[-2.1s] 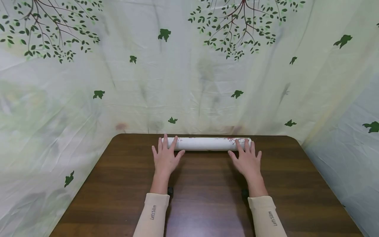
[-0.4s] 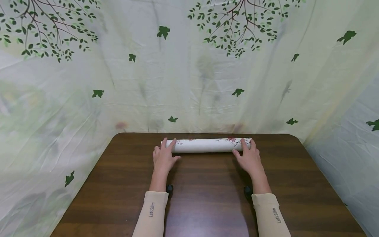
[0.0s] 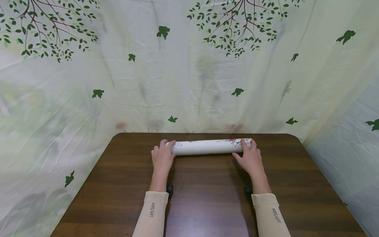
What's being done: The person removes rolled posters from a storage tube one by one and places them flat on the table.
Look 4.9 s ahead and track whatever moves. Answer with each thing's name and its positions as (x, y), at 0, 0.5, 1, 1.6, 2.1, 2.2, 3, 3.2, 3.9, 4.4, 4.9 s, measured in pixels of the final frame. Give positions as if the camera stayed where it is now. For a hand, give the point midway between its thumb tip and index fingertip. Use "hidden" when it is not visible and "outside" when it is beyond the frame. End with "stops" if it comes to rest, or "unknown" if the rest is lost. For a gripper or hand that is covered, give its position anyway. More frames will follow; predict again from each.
white floral storage tube: (208, 147) (211, 149) (214, 151) (218, 154) (223, 155) (223, 155) (226, 155) (227, 155) (233, 157) stops
left hand: (170, 147) (172, 148) (177, 152) (180, 156) (183, 159) (184, 159) (187, 159) (188, 159) (193, 160) (184, 153) (179, 151)
right hand: (232, 145) (234, 148) (236, 148) (239, 148) (242, 149) (242, 149) (220, 152) (213, 154) (202, 159) stops

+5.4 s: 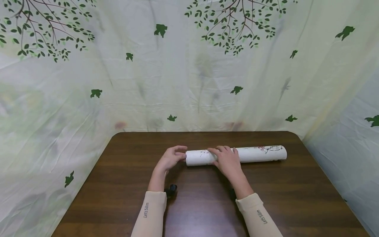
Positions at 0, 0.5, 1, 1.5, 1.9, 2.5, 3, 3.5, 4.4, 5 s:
white floral storage tube: (236, 155) (236, 155) (237, 155) (239, 155) (242, 155) (245, 155) (248, 155) (252, 156) (258, 156) (262, 156)
left hand: (181, 152) (181, 154) (181, 154) (177, 155) (174, 154) (169, 154) (162, 153) (155, 153) (142, 153) (136, 153)
right hand: (204, 156) (204, 156) (205, 156) (207, 155) (210, 155) (213, 155) (216, 154) (219, 154) (224, 154) (229, 154)

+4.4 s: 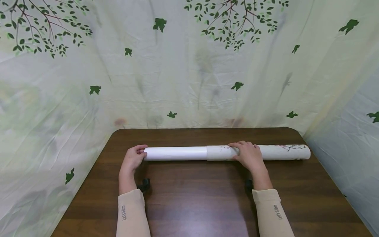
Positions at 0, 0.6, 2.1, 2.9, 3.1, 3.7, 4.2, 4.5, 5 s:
white floral storage tube: (258, 153) (262, 153) (279, 156) (273, 154) (271, 153) stops
racing poster with white back: (191, 153) (185, 154) (170, 154) (178, 156) stops
left hand: (142, 150) (136, 150) (119, 154) (128, 151) stops
right hand: (225, 151) (229, 151) (242, 150) (236, 145) (235, 145) (251, 144) (287, 150) (296, 154) (295, 156)

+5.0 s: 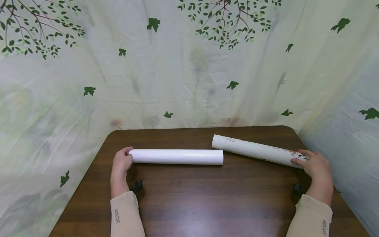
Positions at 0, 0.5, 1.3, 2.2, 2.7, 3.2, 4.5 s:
white floral storage tube: (266, 153) (262, 149) (254, 136) (251, 130) stops
racing poster with white back: (176, 157) (178, 157) (183, 156) (186, 156) (189, 156) (192, 156) (206, 154)
left hand: (126, 152) (128, 151) (133, 150) (135, 150) (139, 149) (142, 148) (158, 147)
right hand: (291, 154) (286, 150) (279, 137) (275, 129) (271, 126) (271, 125) (216, 144)

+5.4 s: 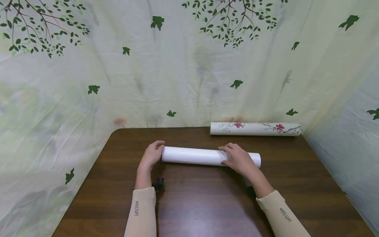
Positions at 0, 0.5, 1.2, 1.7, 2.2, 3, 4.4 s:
left hand: (159, 144) (174, 142) (194, 157) (193, 157) (196, 159) (198, 148) (224, 168)
right hand: (215, 156) (213, 161) (215, 159) (222, 151) (223, 155) (224, 151) (233, 149)

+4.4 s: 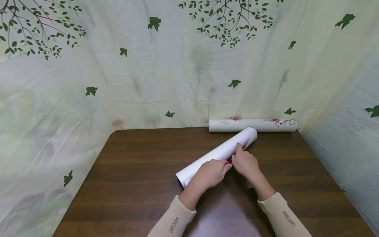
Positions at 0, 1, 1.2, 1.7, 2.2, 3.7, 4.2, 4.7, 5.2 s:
racing poster with white back: (217, 156) (206, 149) (205, 150) (206, 150) (211, 159) (219, 174) (218, 169) stops
left hand: (223, 168) (210, 160) (205, 160) (210, 157) (196, 156) (158, 141) (153, 146) (149, 154) (143, 158)
right hand: (231, 149) (231, 150) (236, 149) (240, 153) (251, 164) (277, 177) (280, 163) (283, 161) (284, 159)

